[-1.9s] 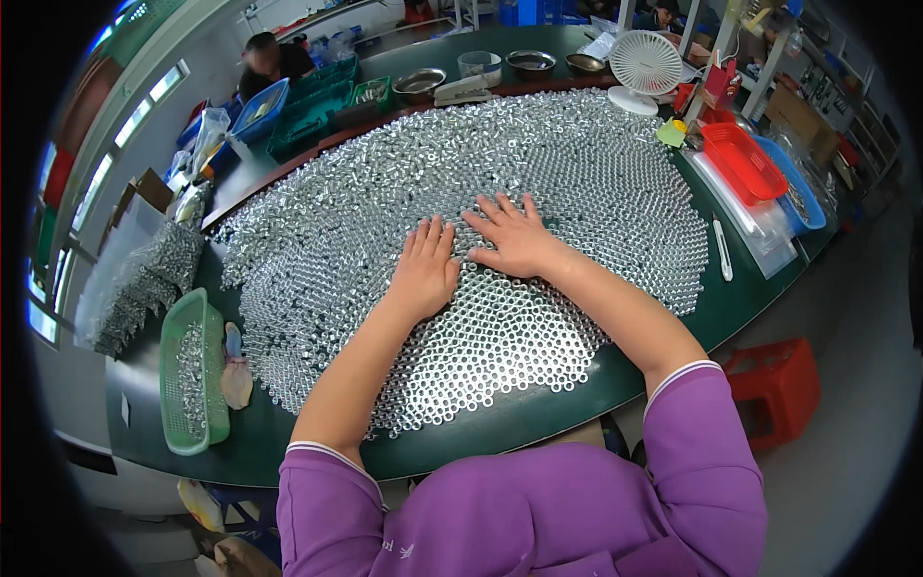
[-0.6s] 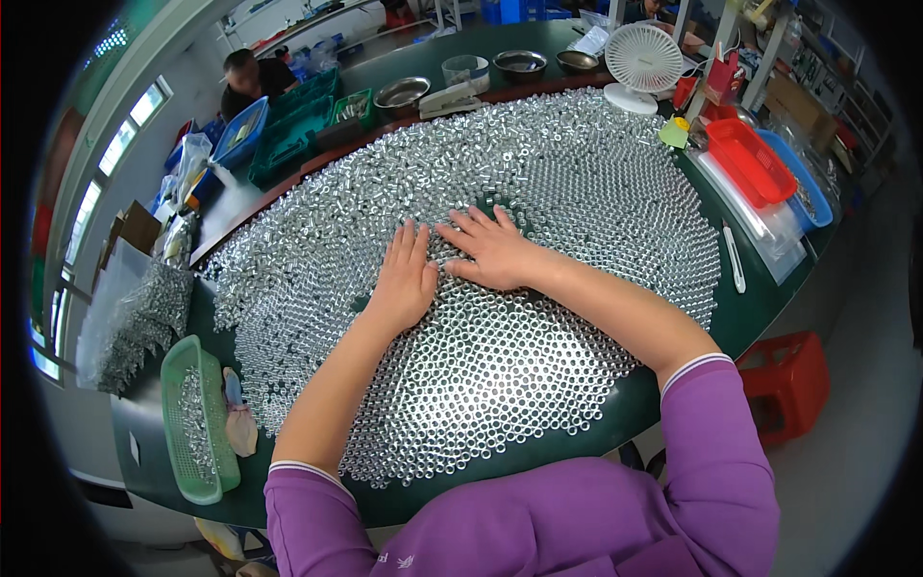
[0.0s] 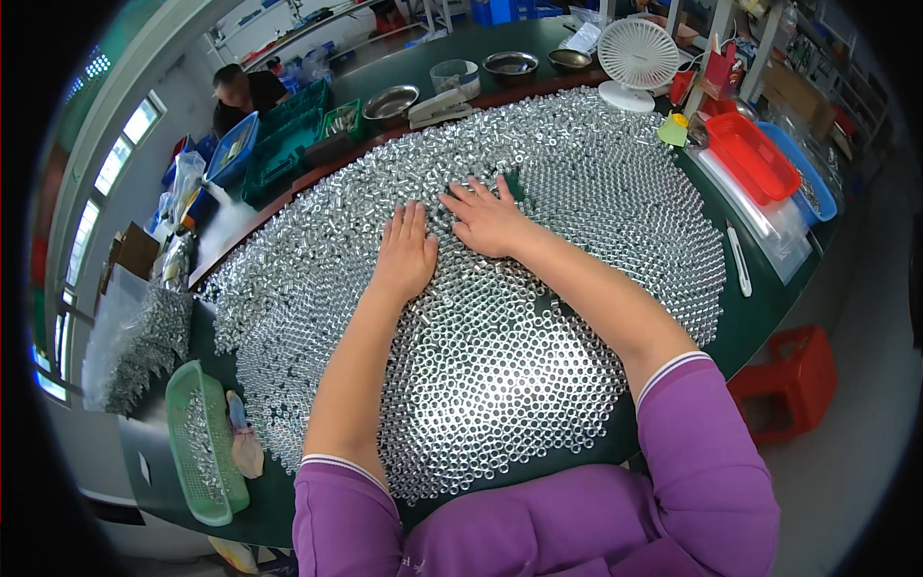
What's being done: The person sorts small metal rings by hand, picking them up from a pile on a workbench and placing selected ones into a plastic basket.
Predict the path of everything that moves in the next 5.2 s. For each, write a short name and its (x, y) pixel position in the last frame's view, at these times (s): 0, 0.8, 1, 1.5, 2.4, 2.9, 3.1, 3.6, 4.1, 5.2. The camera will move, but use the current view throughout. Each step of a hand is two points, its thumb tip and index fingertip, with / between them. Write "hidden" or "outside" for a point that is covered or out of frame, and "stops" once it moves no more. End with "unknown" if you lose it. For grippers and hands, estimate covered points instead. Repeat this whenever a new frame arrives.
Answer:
pile of small silver metal rings: (461, 278) (464, 279) (462, 281) (462, 283) (464, 283) (454, 295) (454, 293) (460, 297) (457, 297) (461, 307)
left hand: (433, 240)/(420, 209) (432, 247)/(418, 217) (426, 248)/(412, 219) (435, 250)/(428, 218) (448, 258)/(436, 224) (446, 283)/(426, 251) (449, 290)/(432, 254) unknown
right hand: (452, 234)/(447, 200) (468, 220)/(473, 180) (448, 246)/(449, 204) (450, 251)/(451, 211) (458, 252)/(456, 212) (467, 257)/(469, 218) (458, 267)/(455, 227) (464, 294)/(459, 250) (447, 299)/(444, 248) (450, 326)/(436, 279)

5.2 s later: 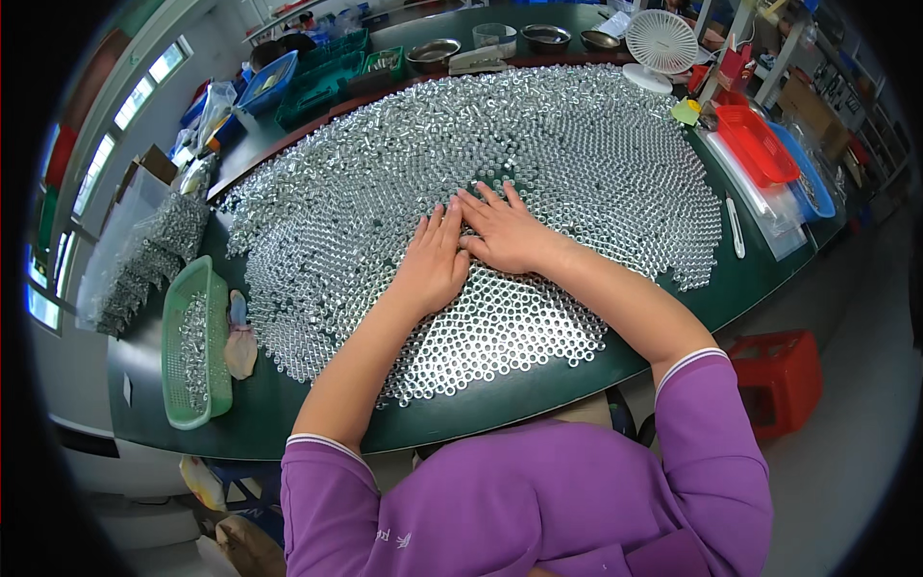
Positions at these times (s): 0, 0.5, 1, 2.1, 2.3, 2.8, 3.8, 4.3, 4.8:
left hand: (458, 255)/(452, 209) (346, 252)/(345, 240) (368, 255)/(363, 248) (370, 262)/(372, 249) (374, 264)/(376, 251) (382, 276)/(381, 265) (496, 182)/(490, 177) (486, 189)/(484, 185) (472, 196)/(475, 190)
right hand: (465, 241)/(457, 198) (478, 211)/(477, 207) (484, 180)/(483, 175) (451, 188)/(454, 184) (458, 177)/(458, 174) (513, 166)/(511, 161) (520, 149)/(519, 147) (501, 172)/(508, 167) (512, 164)/(507, 164)

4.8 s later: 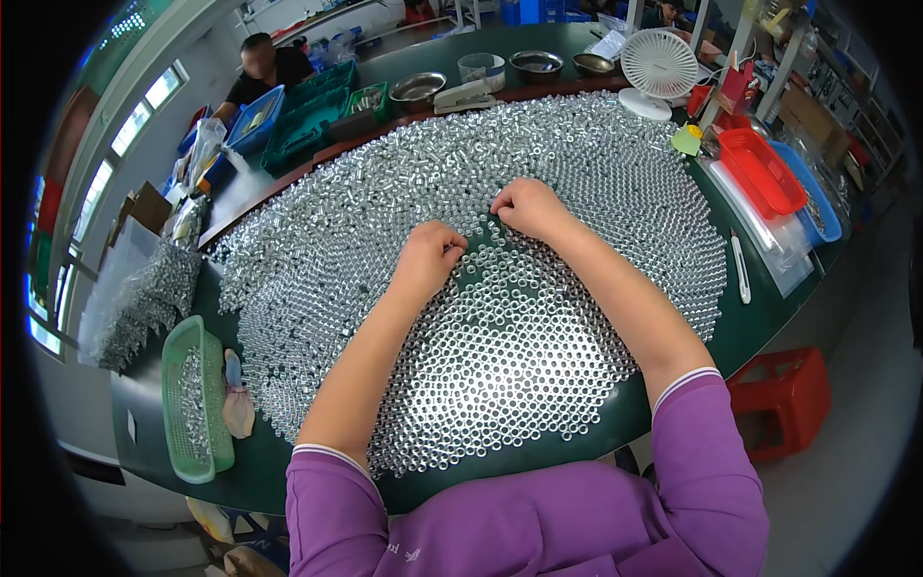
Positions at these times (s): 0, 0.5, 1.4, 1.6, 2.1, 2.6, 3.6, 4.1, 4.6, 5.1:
left hand: (460, 251)/(463, 245) (472, 247)/(475, 238) (435, 212)/(432, 206) (447, 202)/(439, 202) (446, 207)/(439, 205) (436, 213)/(441, 209) (429, 214)/(424, 209) (444, 208)/(444, 205) (401, 262)/(397, 253) (410, 265)/(403, 261)
right hand: (502, 212)/(497, 212) (503, 192)/(503, 188) (496, 198)/(499, 196) (497, 200)/(497, 198) (495, 184)/(491, 181) (489, 193)/(492, 188) (479, 187)/(480, 184) (509, 211)/(509, 204) (504, 217)/(502, 217) (534, 246)/(534, 243)

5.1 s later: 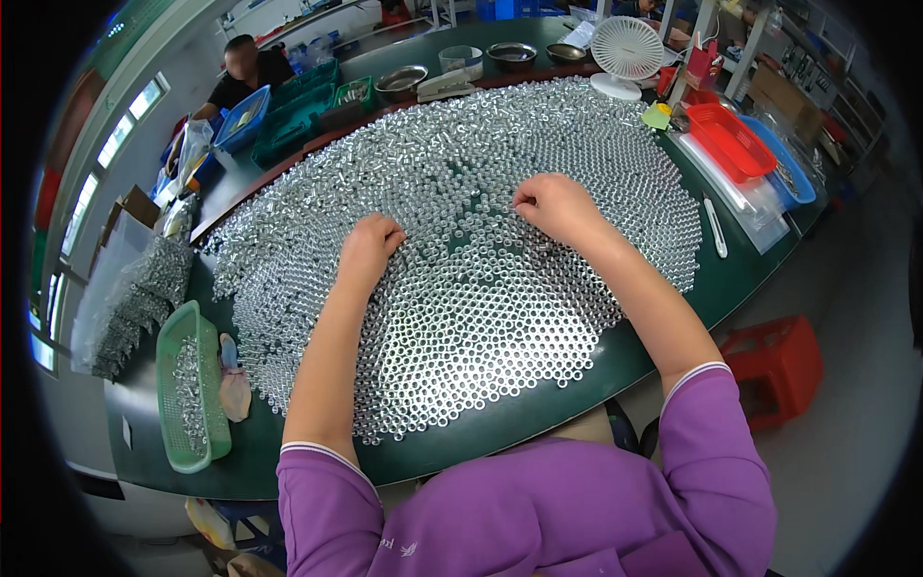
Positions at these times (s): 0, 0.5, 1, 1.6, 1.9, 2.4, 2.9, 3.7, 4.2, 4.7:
left hand: (403, 236)/(395, 234) (462, 280)/(451, 273) (468, 278)/(454, 278) (459, 275)/(453, 272) (475, 271)/(469, 265) (532, 249)/(524, 245) (521, 244)/(515, 241) (461, 316)/(458, 301) (441, 384)/(441, 370) (309, 371)/(301, 356)
right hand: (519, 211)/(519, 209) (495, 222)/(497, 218) (477, 190)/(475, 188) (544, 227)/(547, 221) (531, 232)/(537, 226) (538, 225)/(536, 222) (535, 240)/(535, 237) (712, 219)/(707, 215) (715, 260)/(706, 250) (737, 312)/(740, 304)

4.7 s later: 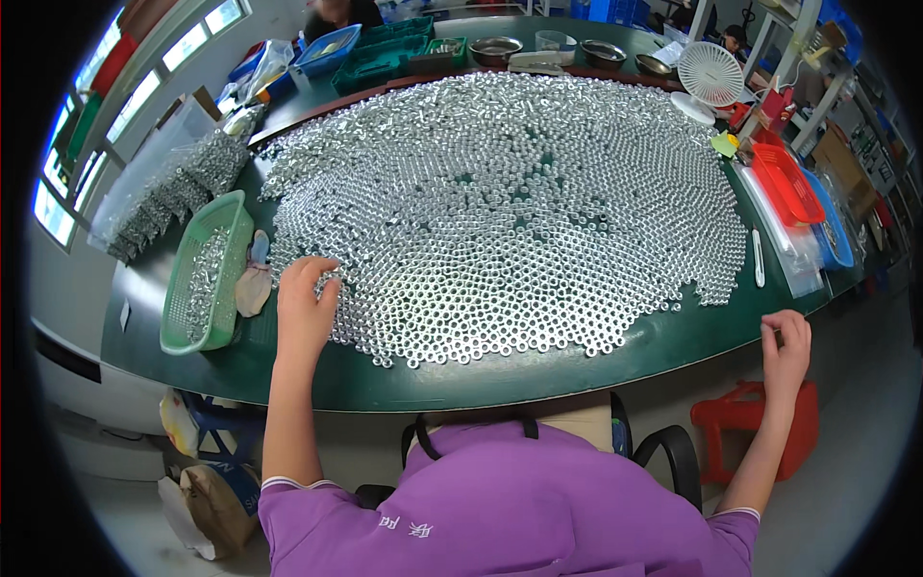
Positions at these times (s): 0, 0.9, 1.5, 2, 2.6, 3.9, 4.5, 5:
pile of small silver metal rings: (515, 212) (482, 210) stops
left hand: (334, 284)/(331, 268) (370, 259)/(367, 255) (371, 261)/(367, 255) (361, 249)/(359, 246) (358, 247)/(355, 243) (365, 247)/(361, 241) (281, 322)/(279, 317) (303, 288)/(301, 279)
right hand: (761, 334)/(765, 327) (408, 219)/(407, 217) (404, 223)/(406, 215) (399, 224)/(399, 219) (396, 233)/(395, 228) (398, 235)/(395, 231) (394, 214)/(391, 213) (392, 231)/(391, 229)

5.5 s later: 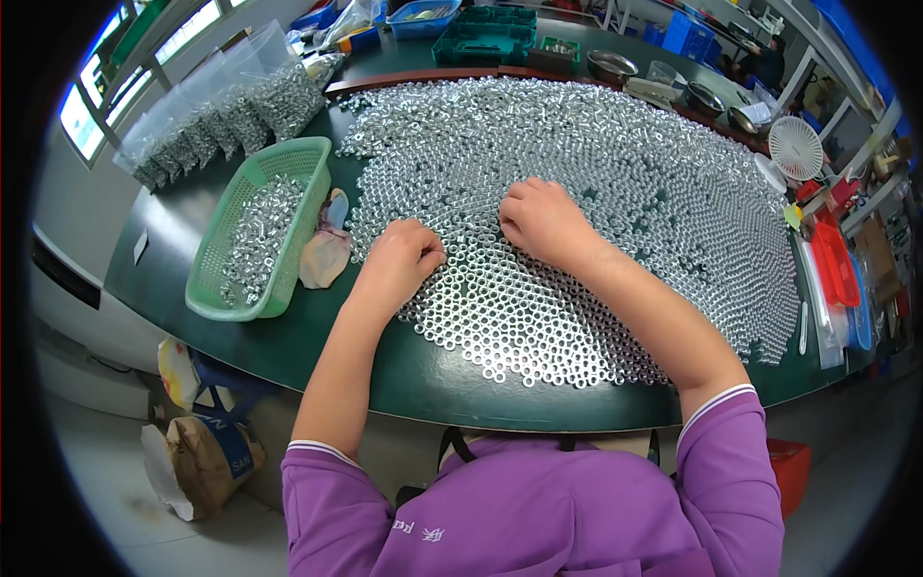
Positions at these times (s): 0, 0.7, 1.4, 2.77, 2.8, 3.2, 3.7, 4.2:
pile of small silver metal rings: (571, 224) (568, 223) (574, 223) (652, 247) (654, 246) (670, 249) (661, 247) (616, 228)
left hand: (439, 257)/(433, 251) (441, 249)/(433, 245) (439, 240)/(435, 224) (641, 414)/(669, 345) (648, 417)/(677, 351) (691, 400)/(717, 344) (719, 374)/(737, 326) (728, 372)/(735, 305)
right hand: (505, 227)/(509, 220) (474, 224)/(479, 221) (478, 241)/(477, 221) (699, 261)/(702, 258) (697, 261)/(700, 258) (719, 314)/(748, 268) (720, 360)/(759, 305) (731, 340)/(760, 293)

